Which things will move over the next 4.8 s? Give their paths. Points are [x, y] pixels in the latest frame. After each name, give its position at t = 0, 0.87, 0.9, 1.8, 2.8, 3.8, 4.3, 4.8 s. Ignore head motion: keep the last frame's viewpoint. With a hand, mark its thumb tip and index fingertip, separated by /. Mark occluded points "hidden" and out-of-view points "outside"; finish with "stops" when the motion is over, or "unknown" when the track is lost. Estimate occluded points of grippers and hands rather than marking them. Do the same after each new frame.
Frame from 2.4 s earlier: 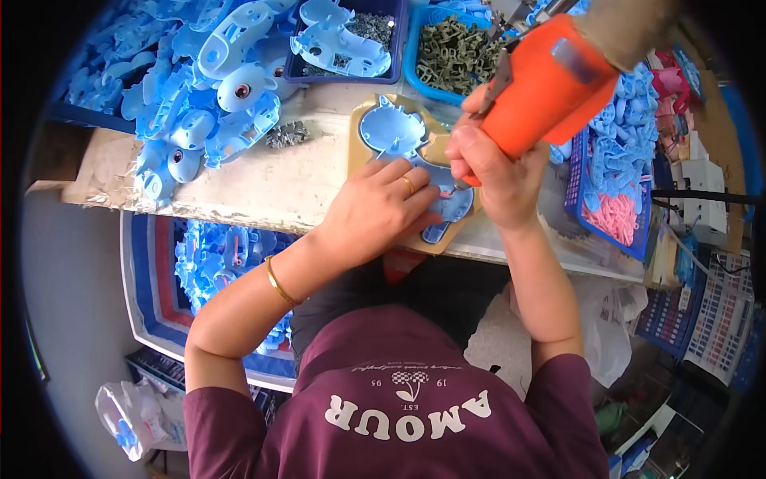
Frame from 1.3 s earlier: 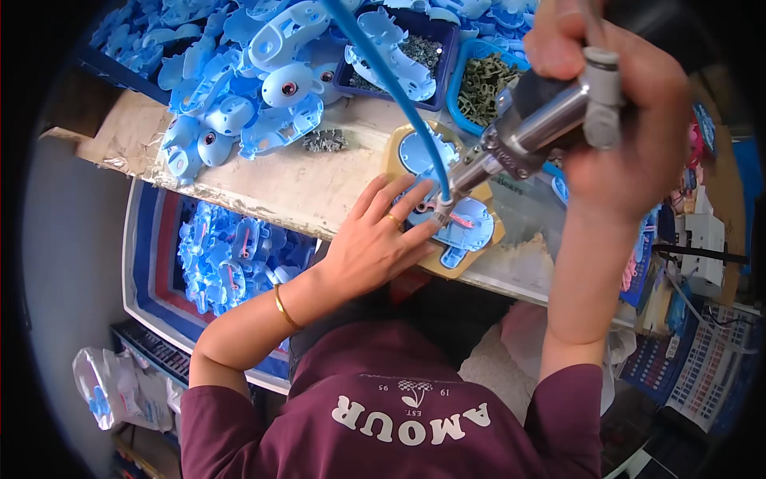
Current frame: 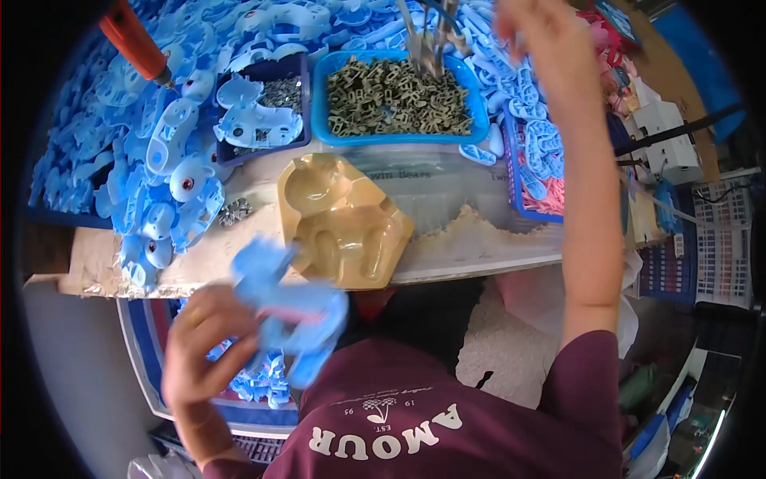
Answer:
small blue toy leg: hidden [409, 255] [402, 256] [335, 247] [378, 247] [380, 245] [378, 248] [378, 266]
small blue toy leg: hidden hidden hidden [378, 253] [548, 271] hidden hidden hidden
small blue toy leg: hidden hidden hidden hidden hidden [550, 128] [438, 208] [323, 267]
left hand: [256, 341]/[250, 331] [387, 284]/[418, 252] [380, 284]/[409, 252] [336, 277]/[337, 257] [372, 297]/[378, 282] [395, 291]/[411, 281] [339, 288]/[348, 275] [192, 270]/[178, 257]
right hand: [507, 18]/[491, 16] [429, 261]/[432, 238] [445, 248]/[444, 228] [405, 268]/[372, 262] [559, 263]/[549, 250] [539, 125]/[546, 120] [452, 225]/[453, 205] [366, 270]/[359, 262]

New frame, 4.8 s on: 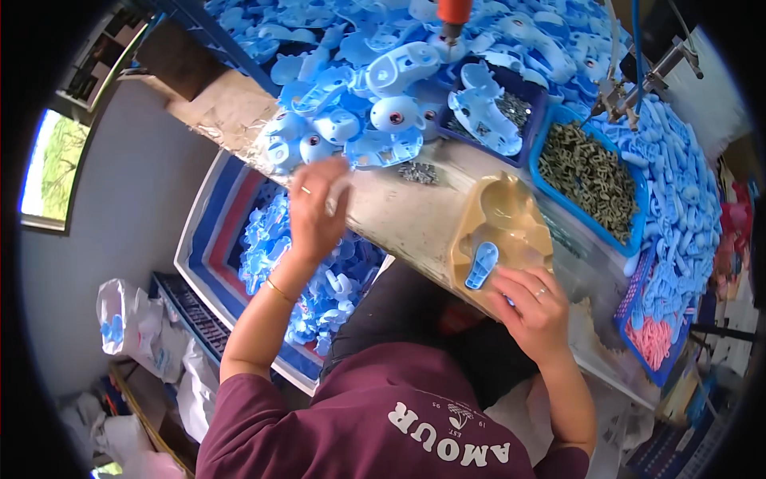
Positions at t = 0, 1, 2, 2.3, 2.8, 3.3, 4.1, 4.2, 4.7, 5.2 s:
blue toy animal shell: hidden [347, 159] [505, 241] [506, 243] [507, 248] [508, 244] [501, 233] stops
pink plastic link arm: hidden hidden hidden hidden hidden hidden hidden hidden [676, 346] [563, 280]
left hand: [346, 189]/[346, 170] [308, 184]/[337, 161] [466, 281]/[498, 228] [486, 283]/[515, 234] [499, 284]/[523, 244] [496, 285]/[520, 245] [522, 275]/[535, 257] [516, 270]/[524, 258] [520, 264]/[527, 250] [538, 247]/[535, 252]
right hand: [496, 294]/[499, 285] [476, 303]/[497, 263] [517, 300]/[540, 252] [517, 296]/[536, 255] [513, 295]/[538, 253] [603, 187]/[606, 182] [605, 296]/[608, 280] [650, 320]/[658, 310] [675, 339]/[674, 337] [579, 288]/[568, 271]

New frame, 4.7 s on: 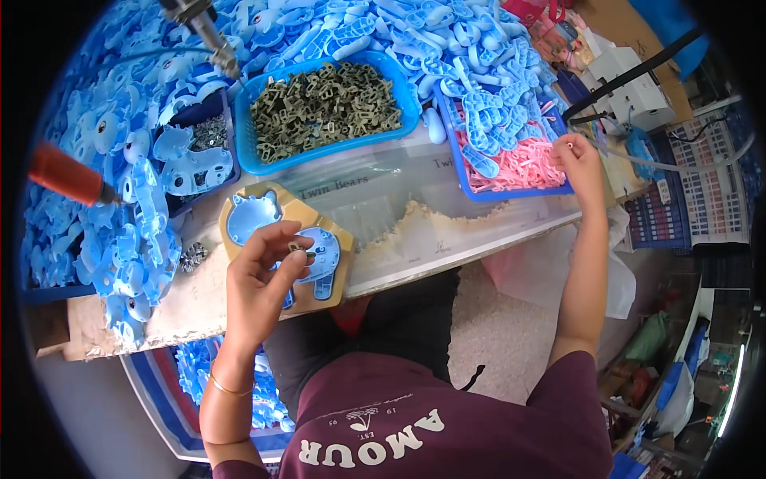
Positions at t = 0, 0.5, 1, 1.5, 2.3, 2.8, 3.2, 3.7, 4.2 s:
orange electric screwdriver: [66, 175] [66, 175] [66, 175] [66, 175] [66, 175] [66, 175] [66, 175] [113, 118] [165, 77]
blue toy animal shell: [285, 237] [285, 237] [285, 237] [285, 237] [285, 237] [276, 242] [286, 244] [277, 248] [268, 253]
pink plastic link arm: [563, 146] [341, 231] [323, 239] [295, 269] [279, 266] [287, 259] [294, 254] [284, 263] [284, 263]
small olive plastic bracket: [297, 248] [305, 249] [314, 250] [294, 267] [282, 265] hidden hidden hidden [284, 261]
left hand: [299, 256]/[298, 237] [299, 227]/[310, 228] [294, 235]/[307, 238] [275, 246]/[291, 244] [242, 257]/[240, 248] [283, 287]/[276, 266] [289, 290]/[281, 266] [282, 285]/[275, 262] [198, 174]/[202, 160]
right hand: [554, 142]/[552, 142] [364, 222]/[345, 216] [352, 227]/[339, 220] [310, 273]/[305, 261] [292, 264]/[291, 258] [297, 262]/[295, 254] [323, 252]/[325, 248] [212, 229]/[194, 188] [119, 108]/[129, 58]

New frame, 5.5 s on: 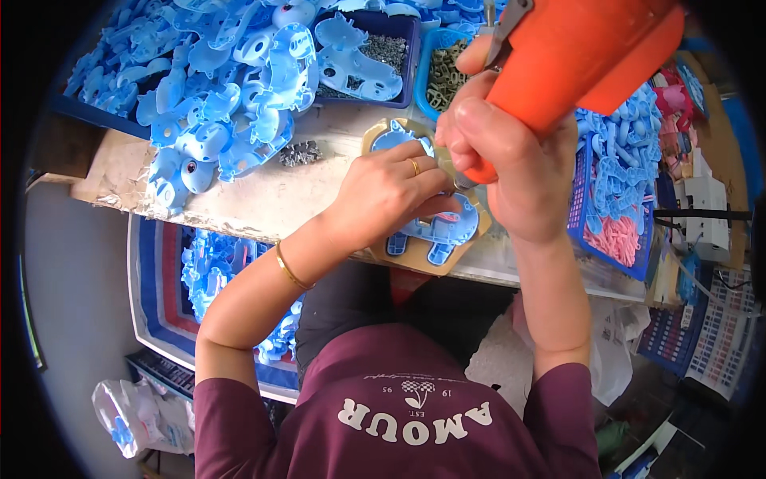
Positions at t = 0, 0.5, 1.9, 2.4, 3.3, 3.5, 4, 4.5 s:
orange electric screwdriver: [563, 66] [558, 85] [504, 64] outside stops
black and silver pneumatic screwdriver: hidden hidden hidden hidden [481, 103] [524, 15] stops
blue toy animal shell: [431, 198] [422, 192] [430, 195] [425, 192] [425, 197] [412, 198] [216, 299] hidden
small blue toy leg: hidden hidden hidden hidden hidden hidden [594, 142] [584, 176]
pink plastic link arm: [445, 217] [445, 217] [445, 217] [445, 217] [445, 217] [428, 213] [225, 307] hidden
left hand: [450, 202]/[439, 188] [456, 228]/[448, 212] [428, 224]/[428, 202] [412, 253]/[429, 215] [413, 249]/[419, 211] [393, 238]/[396, 222] [194, 330]/[188, 302] [361, 288]/[386, 251]
right hand: [463, 105]/[454, 56] [465, 151]/[452, 116] [488, 96]/[472, 35] unknown

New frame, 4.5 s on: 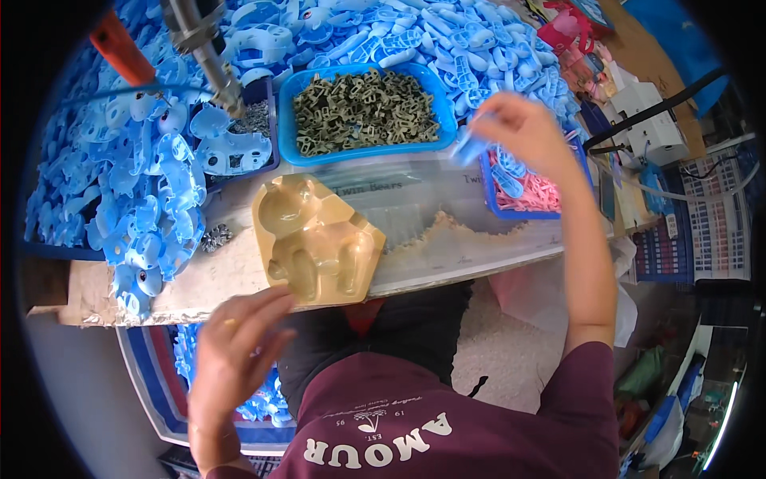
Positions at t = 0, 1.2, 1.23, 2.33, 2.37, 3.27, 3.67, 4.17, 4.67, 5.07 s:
blue toy animal shell: hidden hidden hidden hidden hidden hidden hidden [118, 267] [263, 327] [305, 237]
small blue toy leg: [470, 146] [369, 276] [369, 276] [374, 277] [372, 278] [347, 278] [348, 286] stops
small blue toy leg: hidden hidden hidden [538, 56] [537, 56] [329, 258] [289, 281] [291, 288] stops
left hand: [286, 338]/[286, 301] [353, 311]/[362, 288] [353, 310]/[361, 288] [360, 313]/[369, 291] [358, 313]/[367, 291] [354, 316]/[354, 292] [230, 308]/[224, 294] [120, 286]/[106, 267] [218, 295]/[239, 282] [229, 249]/[240, 233]
right hand: [469, 132]/[474, 125] [578, 161]/[578, 147] [578, 158]/[579, 144] [537, 54]/[534, 51] [539, 55]/[535, 52] [364, 256]/[344, 246] [340, 277]/[320, 272] [345, 269]/[329, 266] [299, 282]/[232, 280] [343, 278]/[306, 206]

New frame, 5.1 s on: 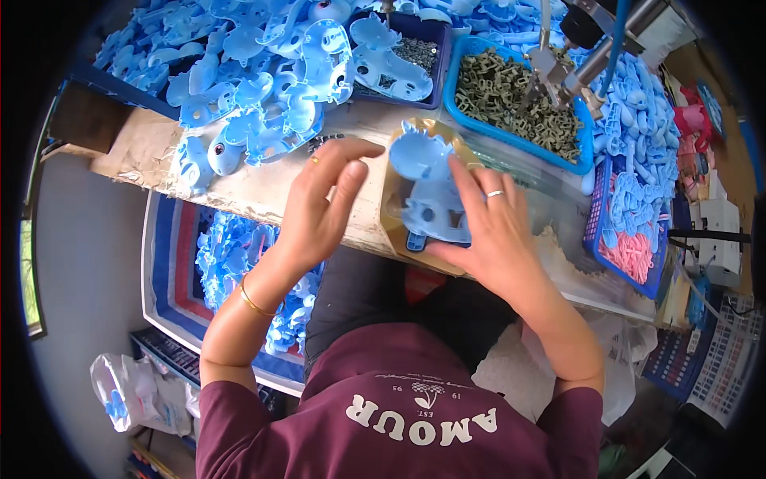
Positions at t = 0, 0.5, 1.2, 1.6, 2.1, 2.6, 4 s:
small olive plastic bracket: hidden hidden hidden hidden hidden [513, 95] [451, 197]
left hand: [363, 163]/[375, 153] [446, 245]/[466, 193] [449, 242]/[464, 195] [445, 241]/[462, 194] [445, 242]/[461, 193] [446, 240]/[462, 193] [447, 176]/[449, 182]
right hand: [445, 244]/[454, 162] [472, 249]/[485, 194] [509, 103]/[512, 94] [523, 106]/[518, 94] [515, 99]/[504, 87] [518, 97]/[510, 91] [601, 219]/[598, 213]

